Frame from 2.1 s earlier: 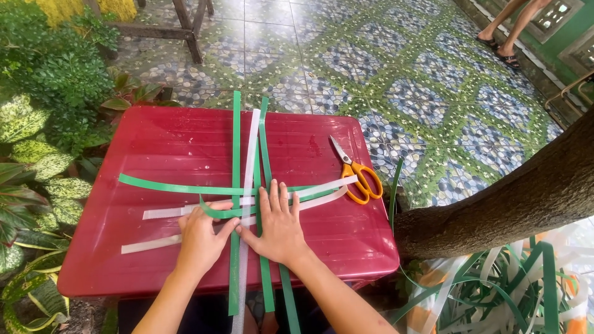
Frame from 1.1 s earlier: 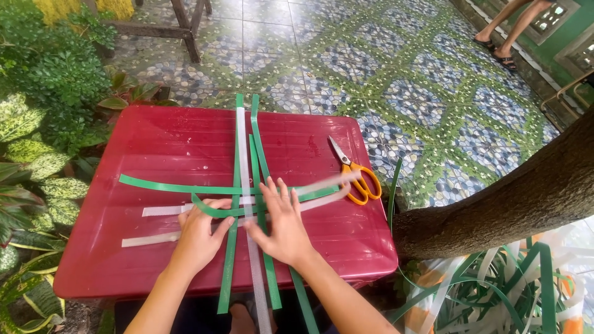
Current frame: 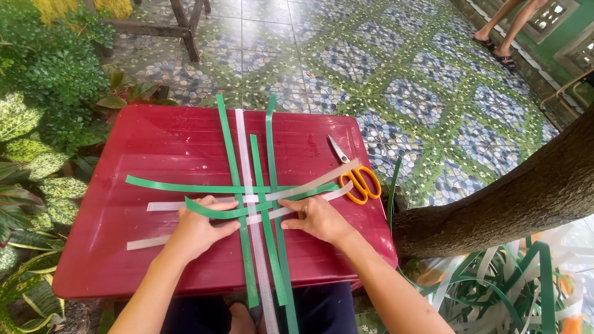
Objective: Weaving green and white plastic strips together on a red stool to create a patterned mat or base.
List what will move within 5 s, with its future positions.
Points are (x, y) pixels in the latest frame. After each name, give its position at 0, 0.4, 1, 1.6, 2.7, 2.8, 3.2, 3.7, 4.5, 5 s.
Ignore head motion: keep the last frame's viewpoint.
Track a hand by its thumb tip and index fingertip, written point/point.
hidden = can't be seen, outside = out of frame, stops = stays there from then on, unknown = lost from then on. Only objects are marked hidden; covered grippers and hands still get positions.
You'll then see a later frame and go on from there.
woven green and white plastic strips: (252, 204) (248, 204) (245, 205) (245, 203) (241, 201) (242, 201) (237, 197) (234, 197) (236, 197) (237, 191)
left hand: (240, 227)/(238, 206) (232, 230)/(230, 207) (231, 228)/(225, 201) (228, 250)/(226, 205) (139, 229)/(127, 228) (188, 235)/(182, 231) (261, 244)/(258, 214) (259, 243)/(255, 209) (252, 237)/(255, 211) (229, 225)/(235, 210)
right hand: (285, 230)/(282, 207) (278, 231)/(275, 207) (261, 228)/(260, 217) (242, 239)/(240, 208) (270, 233)/(275, 224) (263, 236)/(272, 218) (261, 230)/(266, 212) (259, 225)/(263, 209) (257, 243)/(261, 218) (247, 256)/(245, 227)

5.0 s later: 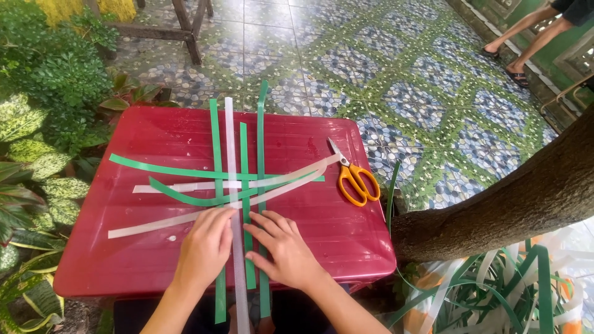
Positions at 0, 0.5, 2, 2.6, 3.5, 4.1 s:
woven green and white plastic strips: (237, 190) (237, 187) (230, 179) (218, 179) (169, 217) (168, 219)
orange-handled scissors: (350, 172) (350, 172) (350, 170) (349, 187) (320, 292) (328, 274)
left hand: (229, 224)/(235, 210) (225, 237)/(228, 215) (247, 236)/(230, 204) (247, 251)/(249, 240) (282, 263)/(251, 217) (279, 263)/(254, 222)
right hand: (246, 254)/(244, 226) (234, 281)/(232, 252) (355, 188)/(361, 174) (346, 208)/(344, 206) (331, 320)/(321, 303) (335, 293)/(325, 272)

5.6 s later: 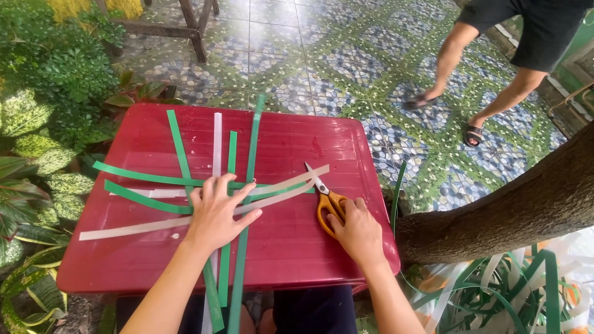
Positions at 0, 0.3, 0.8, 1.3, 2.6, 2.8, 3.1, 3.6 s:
orange-handled scissors: (328, 198) (331, 199) (331, 199) (331, 199) (339, 195) (446, 215) (395, 257) (336, 306)
long green plastic strip: (396, 194) (396, 194) (359, 247) (287, 284) (183, 269) (177, 265) (178, 263) (174, 267)
left hand: (259, 211)/(253, 188) (258, 210)/(250, 186) (299, 229)/(286, 171) (270, 288)/(249, 276) (271, 261)/(264, 265) (265, 251)/(258, 262) (264, 249)/(260, 258) (275, 261)/(266, 276)
right hand: (330, 218)/(341, 208) (389, 205)/(408, 198) (354, 244)/(346, 225) (351, 299)/(358, 294) (342, 202)/(350, 205) (440, 236)/(410, 229) unknown

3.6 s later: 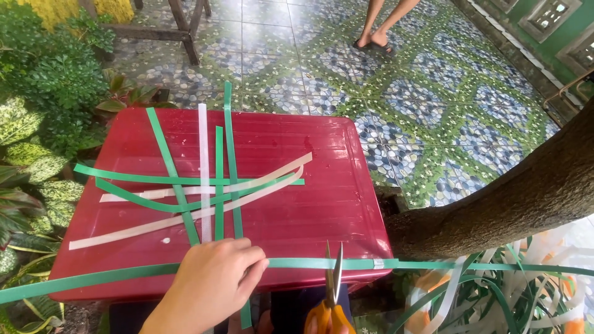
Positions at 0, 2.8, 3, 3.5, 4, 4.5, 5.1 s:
orange-handled scissors: (330, 304) (321, 311) (319, 312) (322, 313) (332, 310) (338, 298) (375, 224)
long green plastic strip: (158, 270) (146, 276) (146, 278) (148, 275) (154, 281) (156, 280) (139, 277)
left hand: (264, 261)/(257, 276) (308, 272)/(296, 280) (308, 276)/(293, 286) (313, 274)/(300, 283) (325, 280)/(312, 287) (321, 282)/(312, 292) (307, 281)/(295, 287)
right hand: (348, 323)/(325, 324) (315, 306)/(308, 316) (307, 322)/(315, 317) (307, 322)/(306, 324) (316, 323)/(310, 321) (319, 304)/(313, 311) (356, 232)/(359, 245)

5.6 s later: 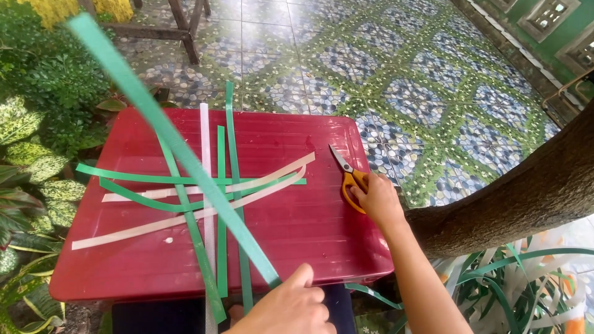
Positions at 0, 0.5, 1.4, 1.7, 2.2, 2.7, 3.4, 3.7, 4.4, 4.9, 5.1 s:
woven green and white plastic strips: (210, 195) (210, 195) (221, 197) (221, 197) (221, 198) (220, 199) (221, 198) (221, 198) (217, 205) stops
long green plastic strip: (190, 162) (312, 180) (284, 191) (283, 192) (279, 197) (282, 196) (335, 181) (346, 165) (319, 188) (270, 188) (263, 186)
left hand: outside outside/(342, 332) (261, 228)/(248, 196) (261, 228)/(246, 194) (262, 229)/(249, 201) (261, 230)/(250, 201) (261, 231)/(246, 201) (259, 232)/(246, 204) (248, 229)/(243, 212) (241, 225)/(233, 202) (233, 226)/(234, 202)
right hand: (352, 187)/(362, 185) (310, 227)/(305, 235) (290, 203)/(285, 189) (284, 207)/(286, 194) (278, 214)/(282, 195) (281, 213)/(285, 192) (339, 191)/(331, 177) (341, 180)/(341, 172) (305, 179)/(311, 186) (269, 196)/(261, 183) (265, 203)/(262, 186)

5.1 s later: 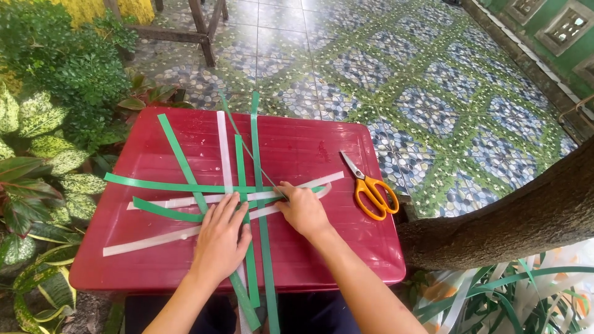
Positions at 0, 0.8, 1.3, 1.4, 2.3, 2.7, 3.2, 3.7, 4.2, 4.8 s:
long green plastic strip: (277, 188) (264, 194) (283, 200) (293, 204) (333, 181) (300, 190) (297, 186) (303, 185) (308, 179) (264, 185)
left hand: (247, 226)/(249, 203) (249, 227)/(252, 204) (240, 227)/(246, 208) (232, 225)/(241, 209) (234, 227)/(237, 205) (251, 218)/(239, 188) (258, 232)/(240, 193) (258, 232)/(239, 195) (205, 192)/(205, 176) (207, 195)/(216, 185)
right hand: (278, 205)/(276, 188) (266, 228)/(262, 188) (274, 222)/(284, 189) (286, 218)/(285, 191) (335, 193)/(337, 180) (303, 202)/(303, 185) (299, 197)/(301, 180) (302, 193)/(310, 179) (304, 191)/(310, 180) (256, 206)/(268, 187)

